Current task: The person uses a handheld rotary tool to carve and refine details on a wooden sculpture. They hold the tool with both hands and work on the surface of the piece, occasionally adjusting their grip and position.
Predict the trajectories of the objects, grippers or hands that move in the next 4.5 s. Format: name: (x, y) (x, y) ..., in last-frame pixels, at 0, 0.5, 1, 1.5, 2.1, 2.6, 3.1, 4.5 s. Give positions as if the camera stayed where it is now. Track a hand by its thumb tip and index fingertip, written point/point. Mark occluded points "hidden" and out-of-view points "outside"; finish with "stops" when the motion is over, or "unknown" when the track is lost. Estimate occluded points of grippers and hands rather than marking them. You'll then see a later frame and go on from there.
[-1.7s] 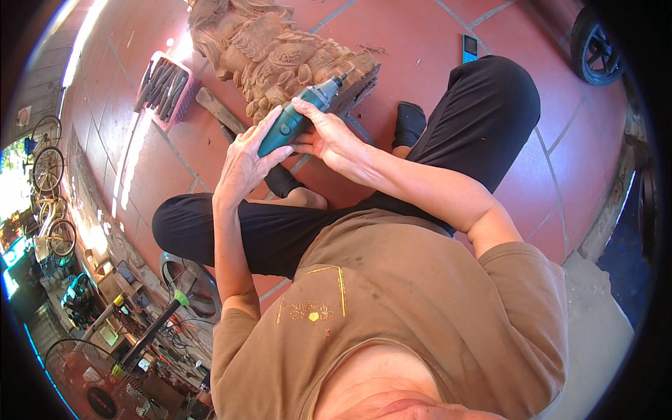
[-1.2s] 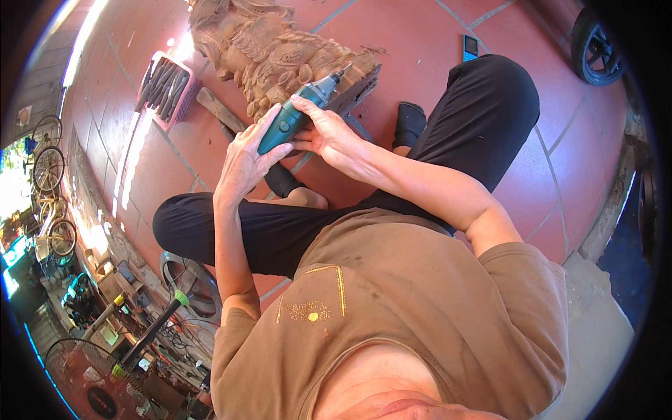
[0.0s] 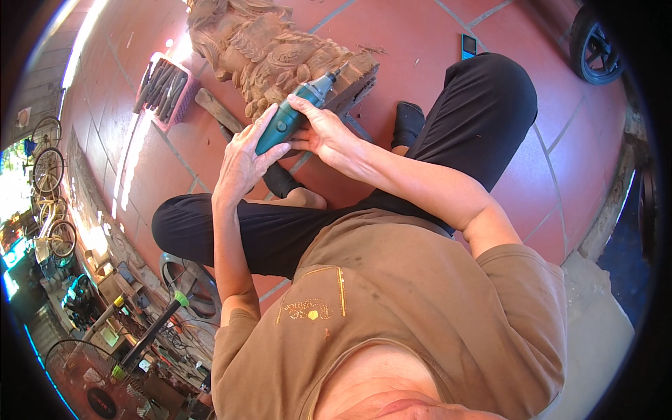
teal rotary tool: (290, 111) (294, 114) (296, 116) (294, 115) (290, 110) (293, 114) (290, 110) (304, 113)
right hand: (292, 97)/(284, 110) (295, 98)/(288, 111) (298, 101)/(290, 113) (297, 100)/(289, 112) (291, 95)/(283, 108) (295, 99)/(286, 112) (292, 95)/(286, 108) (307, 99)/(298, 110)

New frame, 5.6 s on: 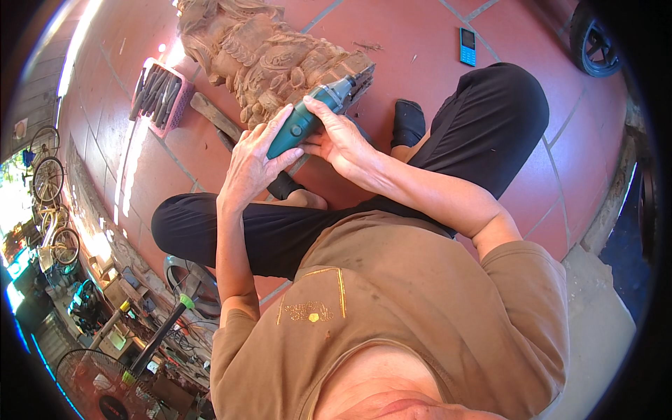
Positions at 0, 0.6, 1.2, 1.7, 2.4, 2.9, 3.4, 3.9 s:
teal rotary tool: (306, 114) (302, 112) (300, 110) (297, 108) stops
left hand: (299, 153)/(289, 106) (296, 150)/(285, 105) (294, 148)/(282, 104) (293, 146)/(280, 102) (293, 144)/(278, 99) stops
right hand: (309, 98)/(300, 110) (305, 95)/(298, 107) (302, 93)/(295, 106) (301, 91)/(294, 103) (296, 89)/(290, 102) stops

